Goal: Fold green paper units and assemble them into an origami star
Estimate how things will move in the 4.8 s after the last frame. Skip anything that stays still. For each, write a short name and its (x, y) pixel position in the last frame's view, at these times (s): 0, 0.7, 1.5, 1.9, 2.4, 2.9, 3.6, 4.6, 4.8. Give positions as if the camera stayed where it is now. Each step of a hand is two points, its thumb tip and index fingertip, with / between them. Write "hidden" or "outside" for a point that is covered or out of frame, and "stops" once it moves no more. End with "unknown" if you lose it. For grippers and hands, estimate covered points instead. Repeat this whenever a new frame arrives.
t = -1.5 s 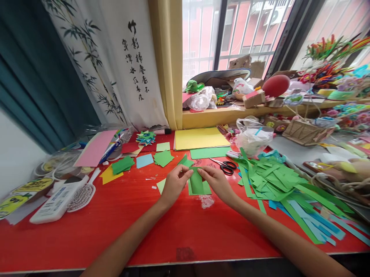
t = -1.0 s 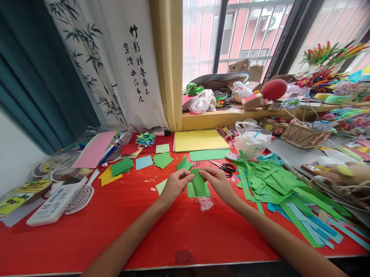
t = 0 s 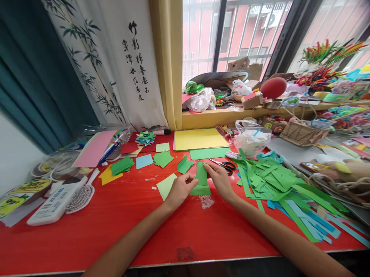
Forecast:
green paper square: (201, 174) (191, 181) (194, 180) (196, 179) (196, 176) (185, 168) (188, 166) hidden hidden
green paper square: (200, 190) (200, 190) (200, 190) (200, 190) (200, 190) (200, 190) (200, 190) (191, 174) (191, 175)
left hand: (197, 178)/(195, 184) (191, 175)/(189, 181) (191, 176)/(188, 180) (189, 174)/(186, 181) (187, 172)/(191, 171) (180, 167)/(177, 168) (191, 173)/(185, 165) (190, 177)/(189, 163) (189, 173)/(186, 165)
right hand: (206, 164)/(204, 171) (196, 173)/(193, 177) (200, 170)/(201, 177) (200, 168)/(206, 175) (201, 166)/(203, 173) (203, 164)/(199, 169) (202, 167)/(201, 172) (197, 171)/(195, 172) (197, 174)/(195, 165)

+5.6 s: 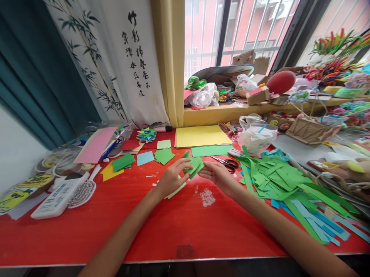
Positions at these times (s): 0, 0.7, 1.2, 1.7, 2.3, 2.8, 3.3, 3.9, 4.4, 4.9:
green paper square: (195, 167) (198, 174) (197, 177) (196, 181) (198, 183) (202, 176) (201, 175) (199, 174) (194, 171) (189, 164)
left hand: (188, 173)/(193, 170) (192, 166)/(190, 164) (193, 170)/(192, 170) (192, 171)/(190, 174) (197, 176)/(194, 180) (195, 176)/(193, 180) (193, 181)/(198, 174) (194, 178)/(193, 174) (186, 172)/(189, 169) (186, 165)/(183, 162)
right hand: (205, 161)/(200, 165) (202, 166)/(196, 167) (200, 168)/(196, 171) (198, 170)/(195, 174) (200, 168)/(202, 174) (207, 161)/(208, 167) (203, 164)/(206, 169) (201, 164)/(201, 170) (201, 163)/(200, 168) (198, 167)/(196, 169)

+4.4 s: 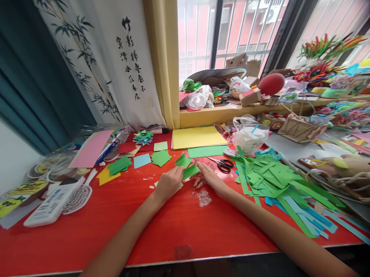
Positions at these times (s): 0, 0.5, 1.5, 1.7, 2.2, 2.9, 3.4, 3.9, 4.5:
green paper square: (190, 172) (186, 165) (183, 166) (183, 166) (183, 166) (183, 166) (183, 166) hidden hidden
pale green paper square: (167, 185) (167, 185) (167, 185) (161, 191) (161, 189) (163, 189) (164, 186) (182, 176) (187, 178)
left hand: (183, 174)/(185, 171) (182, 167)/(179, 164) (171, 171)/(168, 173) (172, 185)/(167, 178) (171, 185)/(167, 177) (171, 185)/(168, 177) (173, 171)/(172, 172) (181, 170)/(183, 171) (186, 174)/(189, 176)
right hand: (197, 164)/(196, 169) (194, 168)/(192, 170) (185, 182)/(183, 170) (186, 182)/(185, 166) (191, 176)/(186, 171) (188, 181)/(183, 168) (186, 182)/(181, 173) (192, 172)/(187, 174) (192, 173)/(188, 175)

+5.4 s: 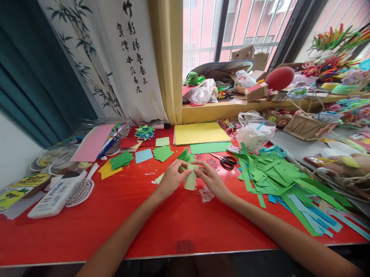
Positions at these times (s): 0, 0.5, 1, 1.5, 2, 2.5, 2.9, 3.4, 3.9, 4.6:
pale green paper square: (191, 178) (189, 181) (191, 187) (198, 174) (195, 171) (189, 165) stops
pale green paper square: (160, 179) (160, 179) (160, 179) (160, 179) (160, 179) (160, 179) (160, 179) (174, 183) stops
left hand: (191, 170)/(190, 169) (190, 170)/(186, 174) (193, 174)/(187, 180) (191, 175)/(188, 180) (190, 176)/(191, 167) (181, 171)/(182, 171) (178, 173)/(183, 167) (178, 180)/(173, 175) (171, 178)/(171, 173) (174, 169)/(174, 171)
right hand: (196, 169)/(192, 165) (194, 171)/(193, 174) (193, 173)/(193, 177) (203, 161)/(202, 167) (202, 161)/(201, 164) (199, 167)/(197, 165) (195, 170)/(192, 175) (194, 174)/(192, 179) stops

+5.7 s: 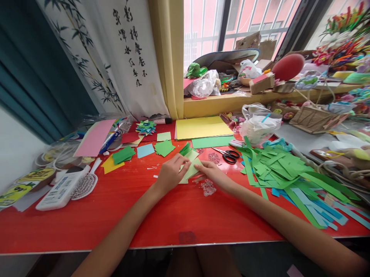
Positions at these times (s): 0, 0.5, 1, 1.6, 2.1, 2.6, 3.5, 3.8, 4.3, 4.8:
pale green paper square: (191, 167) (191, 172) (191, 173) (192, 174) (194, 180) (198, 169) (194, 153) (193, 155) (192, 155) (189, 154)
left hand: (189, 164)/(190, 164) (191, 163)/(190, 163) (191, 163)/(189, 164) (191, 163)/(187, 167) (195, 169)/(188, 174) (193, 167)/(188, 172) (178, 159)/(176, 163) (178, 158)/(176, 162) (182, 165)/(184, 165) (179, 163)/(184, 161)
right hand: (194, 166)/(189, 166) (194, 166)/(191, 167) (195, 166)/(191, 168) (194, 168)/(194, 172) (195, 167)/(195, 168) (203, 157)/(205, 162) (207, 152)/(204, 144) (205, 154)/(202, 149) (205, 156)/(202, 154) (200, 161)/(195, 153)

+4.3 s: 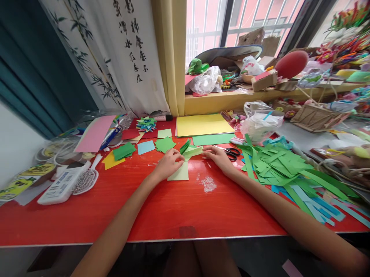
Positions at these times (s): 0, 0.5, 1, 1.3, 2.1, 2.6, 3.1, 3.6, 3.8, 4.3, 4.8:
folded green paper stack: (184, 147) (184, 147) (187, 149) (185, 150) (185, 152) (187, 155) (197, 146) (192, 154) (191, 154) (195, 154) (197, 154)
left hand: (183, 161)/(185, 161) (180, 160)/(184, 158) (184, 162)/(187, 163) (186, 162)/(182, 156) (181, 157)/(183, 149) (185, 160)/(187, 154) (187, 155)/(186, 154) (191, 156)/(189, 148) (190, 157)/(189, 148) (192, 161)/(193, 148) (190, 160)/(198, 147)
right hand: (206, 153)/(203, 150) (201, 158)/(196, 150) (195, 164)/(192, 152) (196, 164)/(193, 151) (194, 167)/(186, 156) (192, 167)/(185, 153) (191, 161)/(195, 143) (197, 158)/(194, 142) stops

